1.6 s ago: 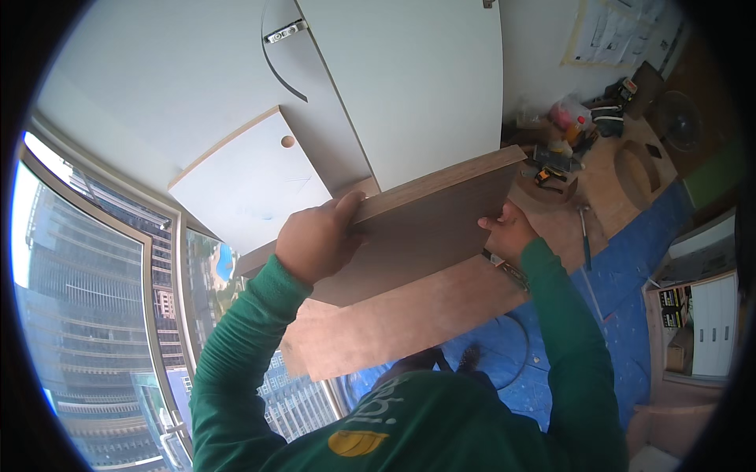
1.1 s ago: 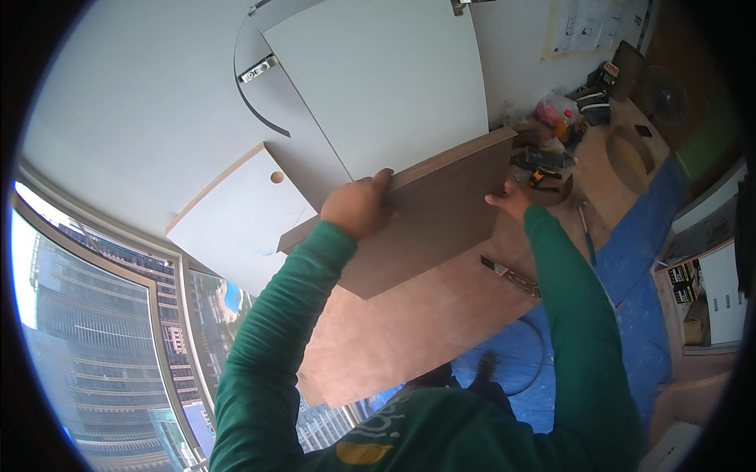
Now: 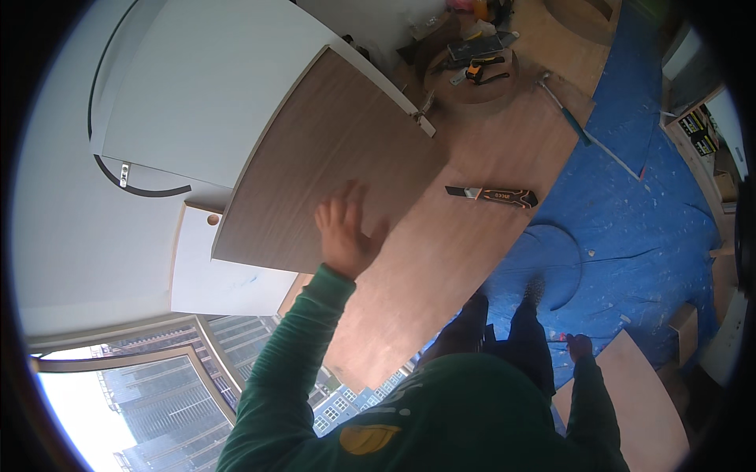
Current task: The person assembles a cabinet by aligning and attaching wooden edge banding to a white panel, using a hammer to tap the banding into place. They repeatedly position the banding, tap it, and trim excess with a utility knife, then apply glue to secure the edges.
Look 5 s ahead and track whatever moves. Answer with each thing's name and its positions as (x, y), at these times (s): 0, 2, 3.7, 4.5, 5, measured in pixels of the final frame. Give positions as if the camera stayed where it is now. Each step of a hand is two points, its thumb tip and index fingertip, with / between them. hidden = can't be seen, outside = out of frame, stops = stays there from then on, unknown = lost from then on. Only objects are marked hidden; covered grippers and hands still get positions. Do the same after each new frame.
wood-grain edge banding strip: hidden (671, 277) (649, 250) (688, 267) (685, 263)
left hand: (383, 220)/(365, 188) (558, 343)/(559, 335) (497, 278)/(520, 240) (622, 244)/(652, 174) (677, 210)/(656, 131)
right hand: (564, 339)/(570, 346) (664, 305)/(674, 292) (696, 268)/(657, 255) (680, 231)/(636, 206) (702, 164)/(641, 175)

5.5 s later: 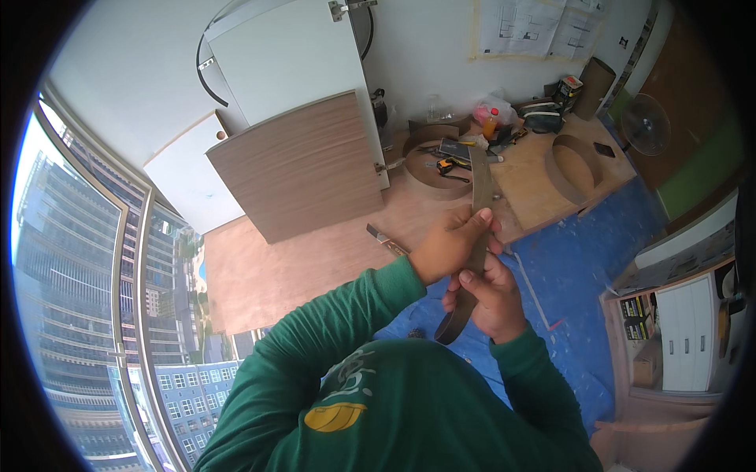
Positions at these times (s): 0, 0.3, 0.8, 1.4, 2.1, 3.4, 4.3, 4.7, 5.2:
white panel with hinge holes: (195, 177) (195, 177) (195, 177) (195, 177) (195, 177) (189, 185) (124, 198) (152, 242) (236, 260)
wood-grain edge banding strip: (464, 301) (454, 287) (453, 264) (477, 287) (450, 299) (425, 298) (457, 316) (484, 302) (495, 301)
left hand: (480, 200)/(492, 223) (463, 196)/(474, 204) (425, 179)/(450, 200) (382, 326)/(393, 309) (165, 188)/(165, 191) (144, 180)/(147, 180) (91, 191)/(90, 197) (102, 218)/(94, 219) (202, 234)/(179, 223)
right hand: (465, 269)/(454, 269) (447, 280)/(436, 290) (448, 284)/(440, 293) (463, 280)/(464, 277) (438, 300)/(441, 302) (419, 314)/(416, 312) (454, 287)/(455, 284) (491, 259)/(502, 248) (500, 264)/(497, 249)

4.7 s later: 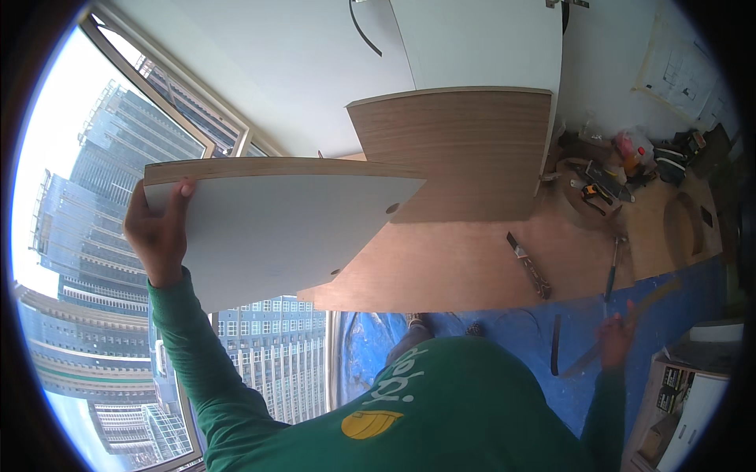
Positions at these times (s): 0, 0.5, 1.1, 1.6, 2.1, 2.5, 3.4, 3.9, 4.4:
white panel with hinge holes: (281, 230) (412, 277) (466, 278) (456, 281) (432, 276) (422, 282) (427, 267) (439, 265) (445, 272)
wood-grain edge banding strip: (597, 350) (618, 361) (672, 384) (681, 362) (653, 348) (576, 315) (398, 259) (377, 255) (378, 259)
left hand: (189, 178)/(174, 176) (373, 237)/(334, 211) (510, 245)/(480, 211) (535, 263)/(521, 236) (520, 271)/(527, 237) (532, 285)/(527, 240) (362, 234)/(405, 188) (392, 278)/(391, 226) (486, 260)/(486, 233)
right hand: (619, 314)/(627, 304) (636, 330)/(634, 312) (704, 346)/(710, 323) (703, 305)/(707, 286) (652, 301)/(647, 268) (587, 221)/(571, 212) (539, 240)/(545, 222) (538, 246)/(548, 213) (536, 249)/(543, 217)

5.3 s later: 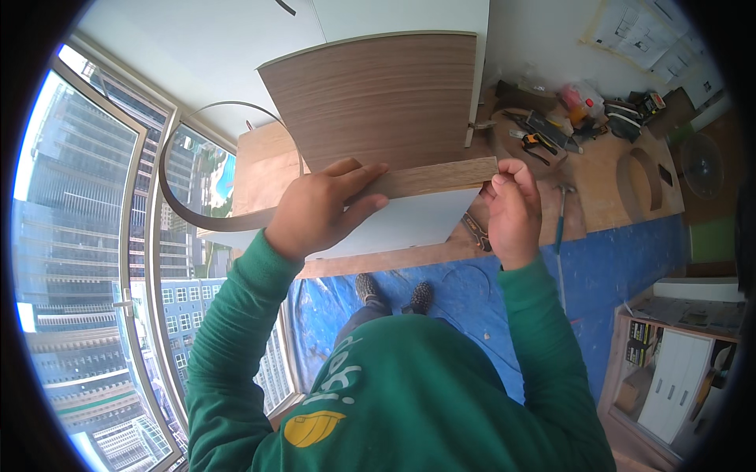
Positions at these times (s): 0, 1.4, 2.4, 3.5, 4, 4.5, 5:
wood-grain edge banding strip: (262, 218) (328, 195) (333, 191) (339, 187) stops
left hand: (383, 203)/(379, 169) (372, 194)/(371, 168) (371, 193)/(368, 168) (367, 190)/(362, 166) (366, 188)/(365, 165) (368, 185)/(366, 162) (372, 183)/(368, 159)
right hand: (499, 175)/(492, 158) (491, 167)/(481, 157) (488, 164)/(478, 158) (489, 166)/(480, 165) (483, 165)/(476, 165) (477, 168)/(473, 152) (473, 172)/(472, 151)

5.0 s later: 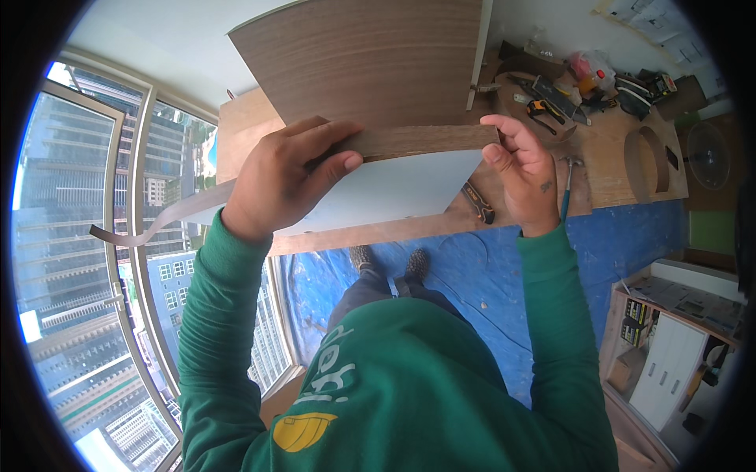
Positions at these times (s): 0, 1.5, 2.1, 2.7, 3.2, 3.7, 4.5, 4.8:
white panel with hinge holes: (366, 191) (369, 192) (354, 198) (329, 201) stops
wood-grain edge banding strip: (313, 159) (317, 162) (297, 169) (243, 189) (186, 197) (225, 159) (269, 176) (260, 175)
left hand: (357, 159)/(353, 129) (361, 166)/(354, 135) (363, 171)/(355, 145) (170, 235)/(177, 203) (86, 209)/(90, 187) (106, 208)/(95, 185) (151, 220)/(135, 203) (141, 210)/(138, 196)
right hand: (482, 145)/(481, 119) (485, 148)/(484, 122) (489, 150)/(488, 124) (502, 148)/(499, 122) (507, 151)/(503, 124) (490, 146)/(487, 121) (492, 151)/(488, 125) (494, 150)/(492, 125)

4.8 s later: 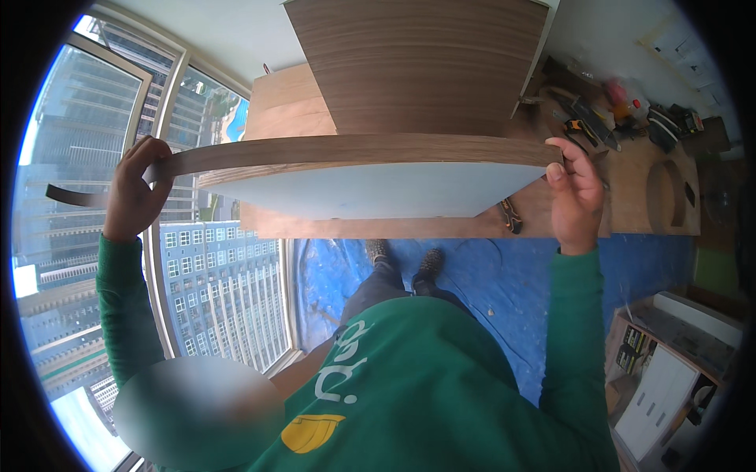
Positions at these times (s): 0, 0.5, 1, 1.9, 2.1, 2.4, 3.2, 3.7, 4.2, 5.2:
white panel with hinge holes: (378, 189) (382, 186) (381, 184) (375, 180) (376, 180) (377, 180) (388, 178) (385, 177) (353, 189) (320, 191)
wood-grain edge banding strip: (319, 149) (326, 120) (341, 141) (343, 148) (344, 148) (345, 149) (355, 146) (353, 144) (324, 153) (278, 161)
left hand: (168, 171)/(166, 155) (324, 152)/(327, 99) (327, 160)/(327, 125) (330, 169)/(328, 132) (330, 169)/(327, 133) (330, 167)/(328, 134) (329, 165)/(327, 137) (328, 164)/(328, 136) (332, 172)/(333, 135) (262, 183)/(261, 151)
right hand: (550, 162)/(549, 138) (552, 159)/(549, 133) (553, 158)/(551, 134) (553, 161)/(552, 134) (554, 161)/(553, 134) (553, 160)/(552, 134) (551, 160)/(550, 135) (532, 173)/(523, 154) (425, 169)/(423, 133) (439, 164)/(431, 132)

